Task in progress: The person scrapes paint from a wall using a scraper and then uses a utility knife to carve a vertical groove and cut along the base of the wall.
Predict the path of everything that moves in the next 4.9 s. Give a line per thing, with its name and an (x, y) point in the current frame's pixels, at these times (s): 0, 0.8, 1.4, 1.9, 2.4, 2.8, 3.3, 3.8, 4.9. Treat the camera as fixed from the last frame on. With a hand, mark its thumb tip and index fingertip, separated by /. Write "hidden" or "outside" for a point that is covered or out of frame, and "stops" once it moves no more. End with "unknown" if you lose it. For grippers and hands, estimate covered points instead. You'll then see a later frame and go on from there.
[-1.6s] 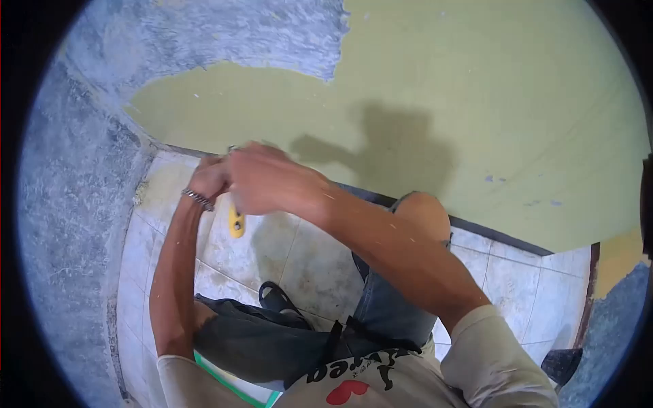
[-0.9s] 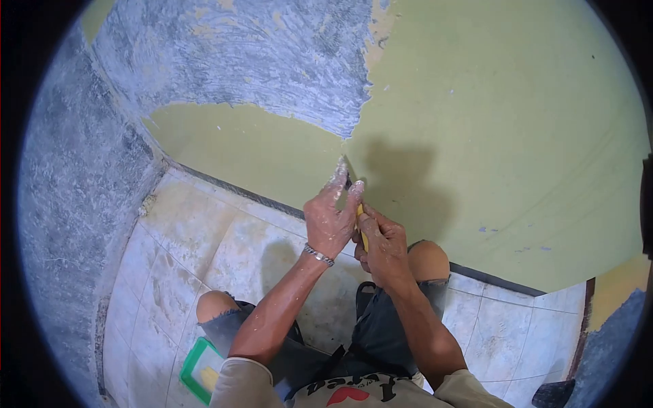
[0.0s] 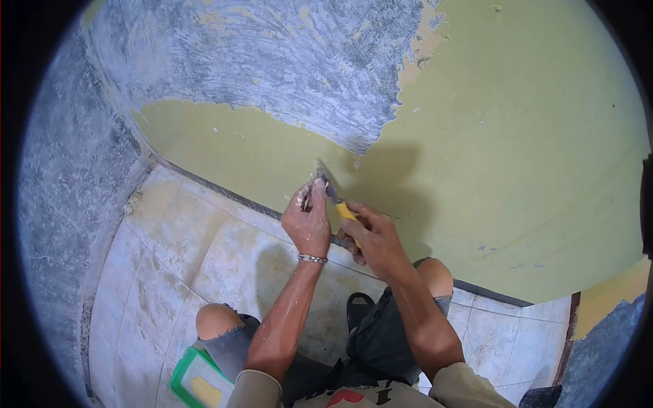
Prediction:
yellow-handled paint scraper: (341, 205) (375, 207) (379, 211) (372, 205) (373, 226) (368, 218) (370, 215) (365, 223) (369, 233)
left hand: (320, 182)/(318, 188) (356, 172)/(370, 186) (361, 174)/(375, 186) (344, 156)/(361, 171) (356, 187)/(369, 194) (353, 175)/(362, 187) (350, 178)/(361, 188) (347, 186)/(359, 201) (350, 197)/(363, 215)
right hand: (343, 221)/(336, 215) (387, 218)/(377, 213) (388, 223)/(382, 215) (378, 216)/(373, 202) (381, 240)/(376, 225) (375, 233)/(374, 223) (378, 231)/(377, 222) (372, 240)/(371, 229) (373, 240)/(372, 235)

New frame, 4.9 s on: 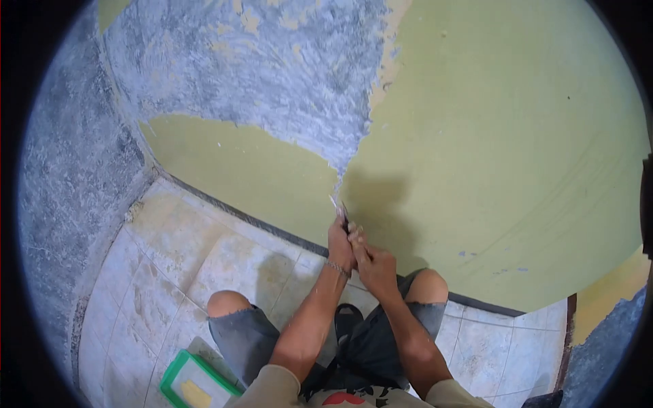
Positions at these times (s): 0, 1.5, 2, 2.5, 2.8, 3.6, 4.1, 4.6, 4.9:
yellow-handled paint scraper: (352, 237) (351, 251) (344, 236) (343, 237) (343, 249) (339, 242) (341, 247) (341, 249) (344, 254)
left hand: (336, 205)/(347, 221) (332, 214)/(347, 223) (330, 215)/(343, 225) (331, 215)/(345, 219) (330, 221)/(341, 231) (329, 223)/(344, 226) (330, 224)/(341, 228) (327, 226)/(338, 234) (331, 230)/(346, 230)
right hand: (354, 241)/(354, 238) (356, 262)/(353, 248) (347, 248)/(351, 243) (348, 246)/(350, 246) (344, 249)/(347, 244) (345, 253)/(347, 246) (343, 257)/(346, 254) (341, 261)/(345, 256) (340, 250)/(343, 244)

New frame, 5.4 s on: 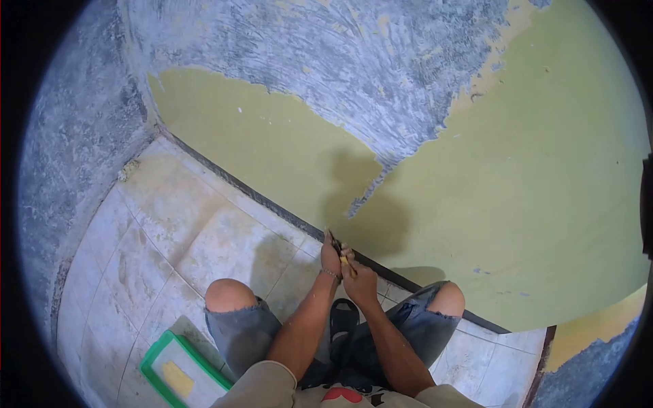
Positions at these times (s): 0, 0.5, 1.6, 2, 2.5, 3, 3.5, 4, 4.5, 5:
yellow-handled paint scraper: (343, 258) (353, 251) (359, 256) (356, 244) (352, 247) (350, 247) (346, 252) (350, 252) (346, 247) (355, 253)
left hand: (326, 229)/(343, 235) (345, 224)/(350, 238) (347, 229)/(359, 238) (342, 217)/(356, 225) (344, 222)/(353, 231) (341, 225)/(352, 232) (332, 228)/(343, 237) (343, 230)/(349, 242) (334, 227)/(344, 234) (345, 234)/(353, 247)
right hand: (345, 263)/(346, 253) (353, 259)/(354, 256) (360, 258)/(362, 257) (359, 254)/(362, 254) (356, 253)/(359, 251) (354, 254)/(357, 251) (346, 257)/(347, 255) (351, 259)/(352, 259) (350, 255)/(353, 253) (355, 260)/(358, 259)

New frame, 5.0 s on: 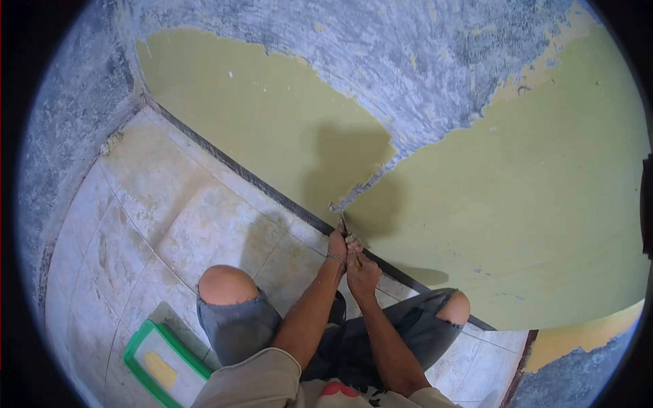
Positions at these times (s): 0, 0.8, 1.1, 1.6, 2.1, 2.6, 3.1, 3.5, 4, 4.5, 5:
yellow-handled paint scraper: (351, 244) (344, 245) (343, 245) (344, 247) (344, 251) (339, 257) (433, 179) (348, 267) (341, 239) stops
left hand: (340, 221)/(348, 236) (332, 220)/(342, 226) (331, 218)/(343, 227) (343, 232)/(343, 233) (346, 238)/(339, 234) (344, 242)/(334, 237) (435, 155)/(420, 173) (349, 260)/(339, 257) (343, 233)/(337, 236) (344, 234)/(338, 233) (342, 231)/(335, 238)
right hand: (352, 252)/(354, 251) (346, 250)/(350, 245) (345, 250)/(346, 244) (348, 256)/(351, 245) (344, 256)/(349, 249) (341, 258)/(345, 249) (438, 221)/(436, 191) (351, 276)/(354, 265) (346, 248)/(347, 240) (345, 254)/(347, 249) (342, 256)/(343, 251)

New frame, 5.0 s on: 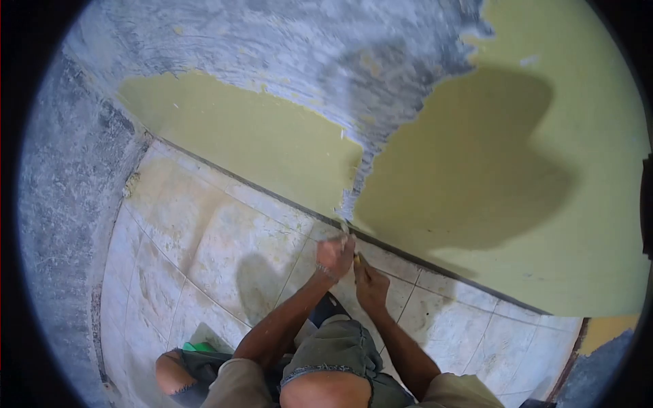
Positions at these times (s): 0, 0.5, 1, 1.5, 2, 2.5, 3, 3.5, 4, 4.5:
left hand: (355, 239)/(349, 246) (353, 247)/(348, 247) (355, 241)/(348, 246) (354, 243)/(348, 247) (351, 242)/(345, 251) (355, 247)/(348, 248) (351, 247)/(348, 252) (352, 240)/(349, 243) (343, 234)/(341, 240) (342, 231)/(337, 239)
right hand: (359, 267)/(362, 259) (359, 271)/(363, 260) (360, 270)/(362, 261) (358, 272)/(361, 264) (357, 273)/(361, 263) (356, 266)/(360, 255) (355, 267)/(359, 259) (358, 269)/(360, 260) (353, 263)/(354, 255) (349, 256)/(352, 250)

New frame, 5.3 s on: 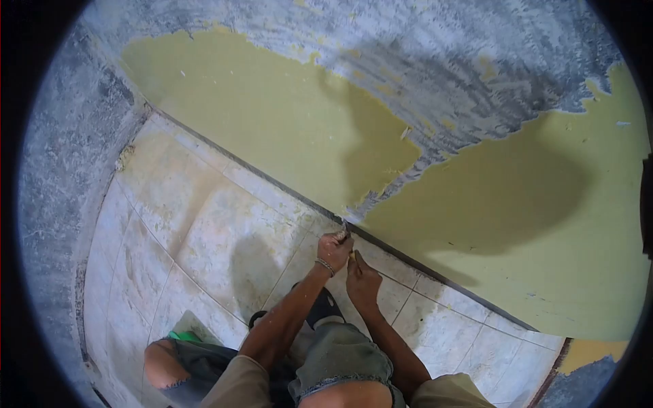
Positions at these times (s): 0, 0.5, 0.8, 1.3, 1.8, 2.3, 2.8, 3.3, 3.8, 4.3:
yellow-handled paint scraper: (351, 251) (347, 244) (342, 238) (367, 256) (361, 253) (340, 238) (369, 257) (364, 256) (361, 255) (313, 245)
left hand: (351, 240)/(347, 245) (346, 233)/(338, 238) (340, 227)/(334, 235) (368, 239)/(359, 242) (360, 242)/(353, 243) (339, 231)/(335, 233) (369, 248)/(364, 248) (361, 244)/(354, 247) (356, 238)/(352, 236) (257, 198)/(280, 215)
right hand: (354, 266)/(359, 257) (353, 257)/(356, 248) (348, 249)/(350, 242) (371, 266)/(374, 257) (364, 259)/(366, 248) (347, 243)/(347, 239) (374, 270)/(374, 255) (366, 261)/(368, 251) (362, 260)/(364, 253) (332, 294)/(337, 264)

